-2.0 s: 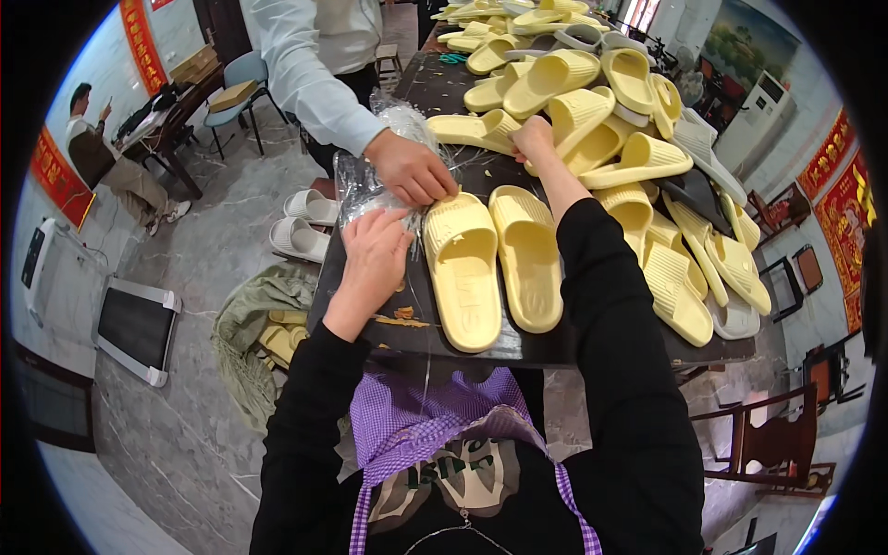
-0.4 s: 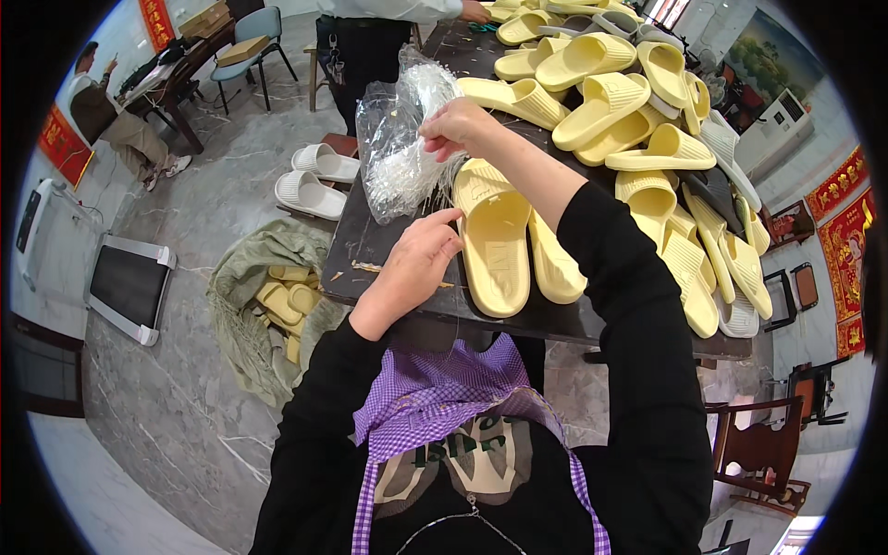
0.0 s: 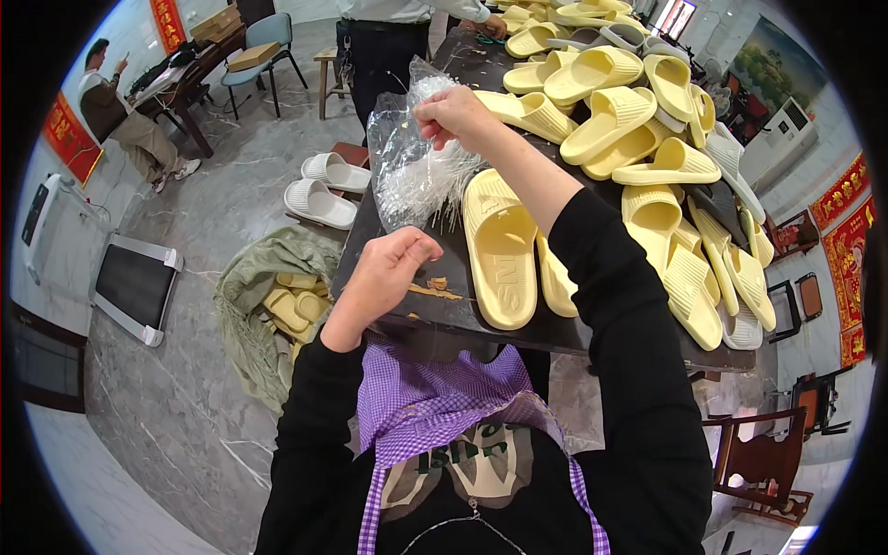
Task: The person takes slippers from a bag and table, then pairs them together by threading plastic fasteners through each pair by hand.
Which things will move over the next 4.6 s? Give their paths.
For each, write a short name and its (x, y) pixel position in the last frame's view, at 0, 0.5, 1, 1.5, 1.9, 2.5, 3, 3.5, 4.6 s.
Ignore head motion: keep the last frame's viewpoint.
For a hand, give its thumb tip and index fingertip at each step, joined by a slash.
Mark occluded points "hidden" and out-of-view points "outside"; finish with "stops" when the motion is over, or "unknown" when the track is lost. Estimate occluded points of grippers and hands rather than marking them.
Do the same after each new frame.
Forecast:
thin clear plastic fastener: (433, 284) (403, 287) (396, 275) (446, 149) (513, 319) (604, 238) (579, 317) (579, 343) (551, 303)
left hand: (428, 242)/(433, 251) (401, 239)/(409, 257) (393, 222)/(401, 241) (355, 139)/(372, 155) (483, 228)/(495, 249) (516, 282)/(519, 269) unknown
right hand: (415, 114)/(418, 119) (445, 121)/(450, 130) (452, 135)/(460, 147) (530, 144)/(514, 137) (523, 304)/(514, 290) (584, 259)/(572, 262) (586, 283)/(574, 286) (589, 292)/(578, 294) (554, 347)/(543, 351)

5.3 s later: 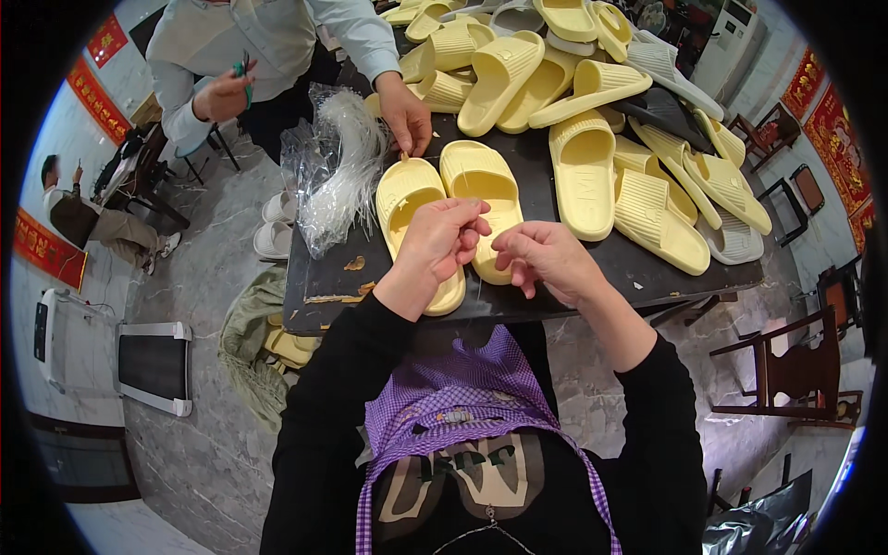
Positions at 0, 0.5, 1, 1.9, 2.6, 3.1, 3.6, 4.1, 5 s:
yellow slipper: (484, 201) (484, 201) (484, 201) (498, 209) (508, 214) (507, 213) (507, 212) (528, 227) (509, 249)
thin clear plastic fastener: (490, 243) (505, 256) (486, 215) (496, 229) (474, 144) (484, 194) (485, 196) (454, 212) (437, 167)
left hand: (477, 206)/(487, 212) (482, 234)/(491, 234) (454, 133)/(455, 127) (463, 150)/(467, 159) (478, 146)/(465, 134) (502, 262)/(485, 256) (498, 253)/(490, 251) (405, 222)/(404, 224) (412, 207)/(415, 210)
right hand: (501, 248)/(499, 259) (513, 246)/(518, 253) (491, 202)/(497, 210) (508, 193)/(516, 198) (470, 148)/(471, 146) (477, 145)/(479, 148) (478, 144)/(482, 148) (478, 129)/(482, 135) (433, 158)/(436, 162)

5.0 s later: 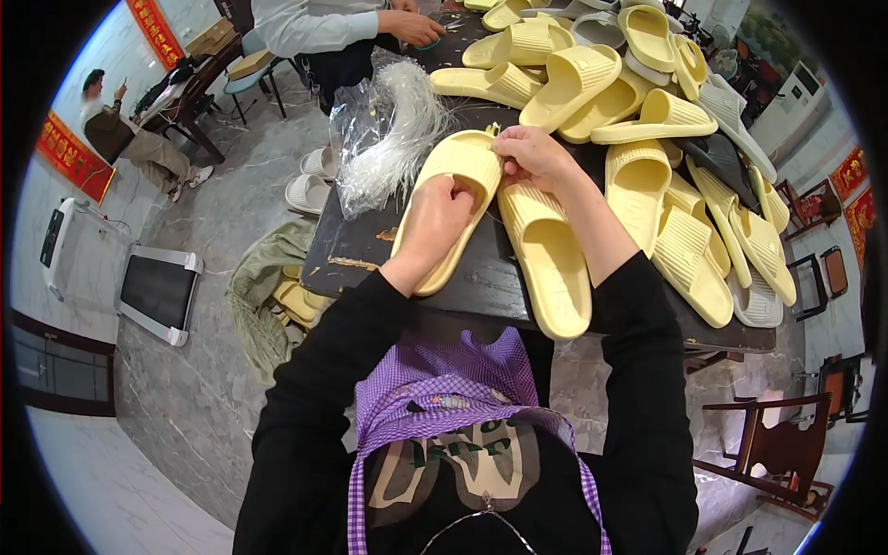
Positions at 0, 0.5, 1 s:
right hand: (491, 148)/(492, 151) (504, 156)/(504, 159) (507, 157)/(506, 160)

